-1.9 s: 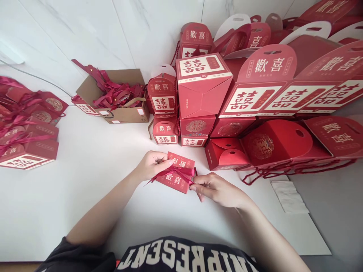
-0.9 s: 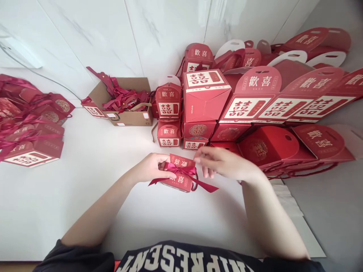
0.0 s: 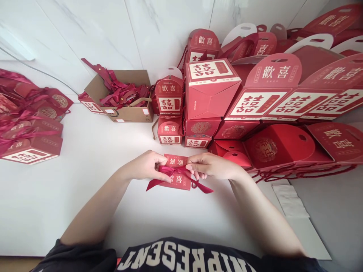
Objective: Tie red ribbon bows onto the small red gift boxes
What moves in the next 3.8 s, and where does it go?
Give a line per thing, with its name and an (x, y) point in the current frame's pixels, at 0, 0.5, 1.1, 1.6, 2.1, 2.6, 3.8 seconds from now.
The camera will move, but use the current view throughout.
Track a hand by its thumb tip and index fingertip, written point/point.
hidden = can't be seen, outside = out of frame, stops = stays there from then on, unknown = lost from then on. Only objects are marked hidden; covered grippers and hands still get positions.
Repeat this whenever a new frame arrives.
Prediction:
left hand: (171, 180)/(154, 167) (166, 176)/(152, 169) (172, 165)/(161, 169) (173, 176)/(154, 172) (171, 175)/(159, 175) (172, 176)/(166, 170) (180, 180)/(169, 171)
right hand: (186, 167)/(194, 177) (187, 164)/(193, 172) (189, 177)/(193, 181) (190, 169)/(198, 174) (187, 175)/(197, 190) (188, 186)/(202, 206) (180, 168)/(190, 172)

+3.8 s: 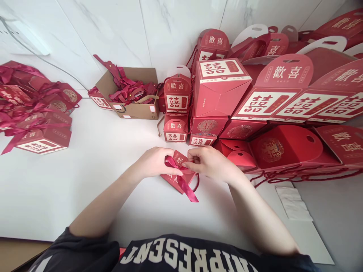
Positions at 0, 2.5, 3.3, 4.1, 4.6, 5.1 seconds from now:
small red gift box with printed characters: (179, 172) (176, 166) (171, 175) (175, 170) stops
red ribbon bow: (178, 171) (183, 168) (168, 174) (173, 166) stops
left hand: (185, 175)/(174, 166) (177, 163)/(170, 164) (175, 171)/(175, 165) (174, 177)/(178, 164) (172, 174)/(164, 166) (169, 161)/(159, 166)
right hand: (185, 163)/(195, 168) (159, 198)/(162, 202) (177, 173)/(166, 170) (186, 156)/(177, 154) (186, 155)/(177, 152) (192, 165)/(187, 154)

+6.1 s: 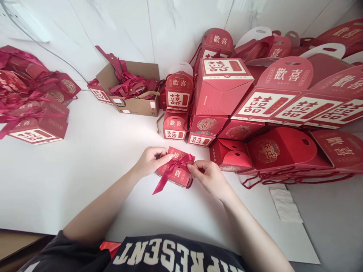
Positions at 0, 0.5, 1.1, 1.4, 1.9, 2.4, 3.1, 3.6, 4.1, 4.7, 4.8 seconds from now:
left hand: (173, 157)/(158, 162) (177, 169)/(174, 163) (178, 175)/(173, 165) (178, 175)/(176, 164) (178, 178)/(166, 165) (177, 174)/(167, 164) (168, 152)/(155, 160) (172, 155)/(161, 161) (175, 162)/(169, 160) (168, 154)/(160, 159) (167, 153)/(163, 150)
right hand: (189, 165)/(197, 178) (196, 157)/(195, 151) (186, 148)/(181, 154) (185, 148)/(182, 156) (190, 158)/(182, 147) (180, 163)/(180, 163) (196, 161)/(195, 155) (199, 179)/(194, 178) (190, 169)/(187, 160) (198, 162)/(193, 158) (197, 162)/(195, 157)

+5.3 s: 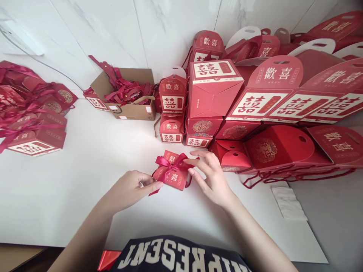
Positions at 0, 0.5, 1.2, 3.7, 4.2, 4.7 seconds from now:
small red gift box with printed characters: (172, 171) (171, 172) (171, 174) (12, 146) stops
red ribbon bow: (171, 166) (170, 167) (170, 166) (5, 142) stops
small plain red gift box: (231, 156) (231, 156) (231, 156) (231, 156) (223, 158) (194, 181)
left hand: (160, 183)/(148, 197) (162, 188)/(156, 197) (159, 194)/(159, 145) (86, 132)/(25, 127) (146, 152)/(159, 137) unknown
right hand: (190, 171)/(184, 164) (178, 180)/(172, 165) (191, 171)/(193, 160) (185, 171)/(178, 170) (224, 165)/(223, 159) (195, 197)/(191, 196)

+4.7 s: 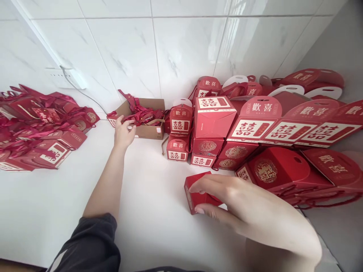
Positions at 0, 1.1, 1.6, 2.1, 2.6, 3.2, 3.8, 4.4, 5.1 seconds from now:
long red satin ribbon: hidden (137, 97) (192, 164) (242, 161) (242, 167) (170, 150) (178, 181) (178, 173) (183, 173)
right hand: (203, 206)/(200, 206) (218, 169)/(213, 169) (197, 170)/(190, 156) unknown

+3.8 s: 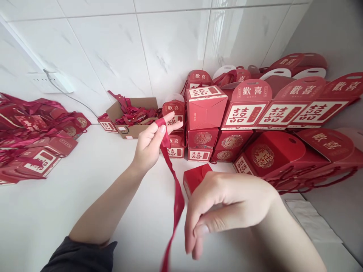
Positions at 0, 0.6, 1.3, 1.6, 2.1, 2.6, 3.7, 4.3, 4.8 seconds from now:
long red satin ribbon: (173, 174) (171, 165) (176, 163) (188, 175) (215, 142) (192, 148) (188, 156) (223, 151) (223, 181)
left hand: (167, 125)/(173, 113) (171, 137)/(182, 131) (172, 133)/(179, 128) (183, 141)/(190, 138) (188, 159)/(200, 162) (187, 159)/(192, 163) (201, 162)/(198, 166) (198, 180)/(186, 178) (199, 181)/(196, 183)
right hand: (198, 232)/(189, 250) (173, 160)/(167, 161) (178, 171)/(167, 183) (195, 198)/(192, 221) (241, 117)/(249, 141) (208, 138)/(217, 149) (197, 148)/(201, 159) (269, 132)/(256, 123) (234, 150)/(229, 152)

